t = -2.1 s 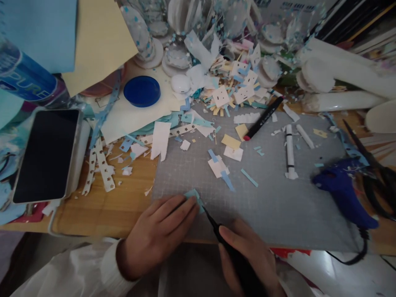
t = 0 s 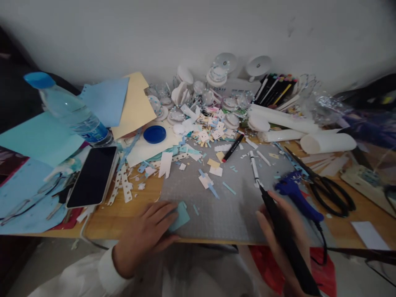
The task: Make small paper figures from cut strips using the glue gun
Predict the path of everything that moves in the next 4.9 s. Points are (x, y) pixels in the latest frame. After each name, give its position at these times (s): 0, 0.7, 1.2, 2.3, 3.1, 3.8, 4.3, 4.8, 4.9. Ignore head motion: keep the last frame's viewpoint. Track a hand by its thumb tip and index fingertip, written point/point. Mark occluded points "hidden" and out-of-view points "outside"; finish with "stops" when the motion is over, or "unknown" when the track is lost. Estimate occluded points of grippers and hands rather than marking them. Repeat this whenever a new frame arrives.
black craft knife: (286, 238) (275, 222) (279, 224) (271, 207) (260, 201) (309, 179) (268, 207) (231, 233) (227, 233)
teal paper rectangle: (180, 216) (175, 208) (172, 203) (185, 168) (199, 192) (187, 197) (183, 203) (189, 204) (189, 204)
tiny teal paper offcut: (196, 210) (182, 190) (171, 175) hidden hidden (173, 176) stops
left hand: (177, 232)/(180, 216) (196, 211)/(199, 209) (171, 176)/(176, 170) (180, 169)/(172, 181) (195, 190)/(192, 191) (178, 198)/(189, 187) (182, 223)/(188, 206) (186, 229)/(192, 209) (185, 230)/(192, 209)
right hand: (260, 212)/(267, 196) (254, 200)/(253, 188) (257, 201)/(256, 190) (257, 197)/(257, 189) (234, 180)/(229, 174) (280, 156)/(284, 144) unknown

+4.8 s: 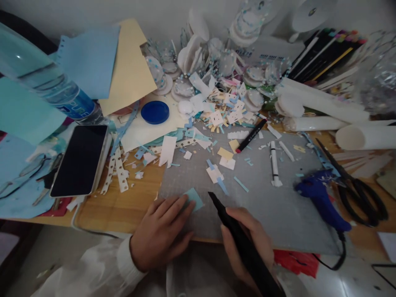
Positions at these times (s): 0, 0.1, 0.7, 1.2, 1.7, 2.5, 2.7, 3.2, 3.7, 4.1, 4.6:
black craft knife: (244, 245) (239, 245) (218, 232) (217, 228) (217, 226) (213, 228) (213, 229) (215, 235) (218, 241) (224, 251) hidden
left hand: (188, 228)/(195, 205) (187, 229)/(195, 206) (185, 229)/(194, 208) (188, 228)/(194, 208) (189, 228)/(194, 209) (189, 230)/(194, 210) (189, 231)/(194, 210) (189, 231)/(193, 209) (184, 223)/(193, 199) (183, 226)/(193, 200) (188, 215)/(194, 201)
right hand: (226, 229)/(227, 213) (221, 229)/(220, 213) (208, 219)/(200, 206) (207, 216)/(197, 204) (206, 216)/(200, 203) (204, 214)/(198, 206) (205, 215)/(198, 209) (205, 217)/(199, 218) (208, 220)/(202, 219) (215, 231)/(206, 227) unknown

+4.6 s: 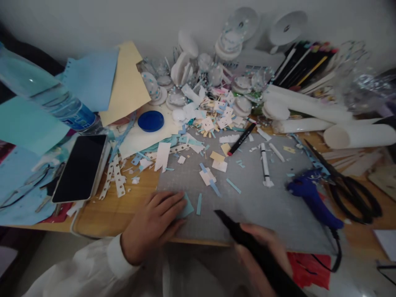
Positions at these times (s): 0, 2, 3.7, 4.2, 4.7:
teal paper rectangle: (186, 207) (150, 145) stops
teal paper strip: (199, 204) (199, 204) (199, 204) (201, 222) (209, 240)
white paper figure with blue arms: (207, 177) (204, 178) (79, 138) (197, 192) (198, 194)
left hand: (182, 217)/(188, 203) (201, 180)/(205, 177) (69, 136)/(65, 132) (203, 195)/(200, 188) (174, 189)/(184, 190)

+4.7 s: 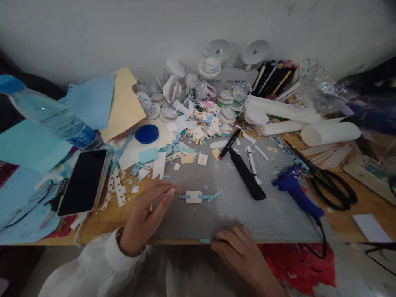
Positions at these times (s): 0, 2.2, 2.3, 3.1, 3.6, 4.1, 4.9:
teal paper strip: (207, 241) (182, 174) (183, 171) (181, 167) (186, 167) stops
blue hot glue gun: (296, 188) hidden (272, 147) (243, 169) (239, 176) stops
left hand: (171, 193)/(180, 193) (190, 179)/(184, 179) (190, 179)/(184, 179) (191, 177)/(194, 183) (192, 179)/(189, 180) stops

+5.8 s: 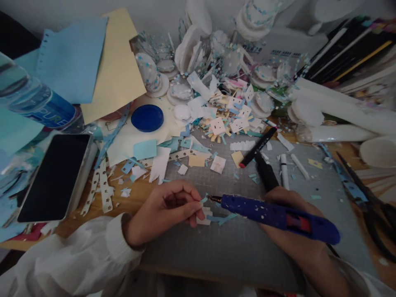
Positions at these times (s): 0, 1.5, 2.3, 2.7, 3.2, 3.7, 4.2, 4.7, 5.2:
teal paper strip: (203, 201) (189, 241) (205, 255) (219, 246) (197, 234) (203, 238) (235, 225) (244, 229) (269, 248)
white paper figure with blue arms: (204, 216) (204, 216) (204, 216) (204, 216) (201, 215) (202, 214) (202, 213) (212, 208) (215, 213)
blue hot glue gun: (278, 217) (364, 232) stops
left hand: (205, 205)/(199, 204) (193, 261)/(188, 241) (205, 257)/(217, 246) (170, 247)/(184, 238) (179, 232)/(193, 220) (176, 226)/(190, 215) (201, 241)/(210, 219) (209, 236)/(217, 219) (206, 224)/(219, 219)
right hand: (257, 210)/(263, 208) (366, 296)/outside (214, 263)/(213, 264) (220, 256)/(219, 263) (199, 252)/(192, 248) (209, 252)/(203, 253) (249, 239)/(244, 237) (251, 241)/(246, 241) (277, 264)/(277, 259)

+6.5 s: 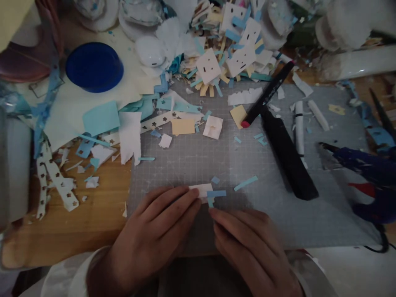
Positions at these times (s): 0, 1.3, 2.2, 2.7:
teal paper strip: (211, 204) (211, 200) (212, 224) (212, 224)
teal paper strip: (246, 183) (246, 183) (239, 197) (239, 234)
white paper figure with blue arms: (200, 193) (200, 193) (202, 209) (202, 244)
left hand: (188, 217)/(203, 204) (187, 217)/(203, 204) (195, 251)/(213, 223) (155, 282)/(177, 271)
right hand: (222, 237)/(215, 233) (214, 228)/(210, 232) (243, 225)/(241, 200) (248, 257)/(243, 240)

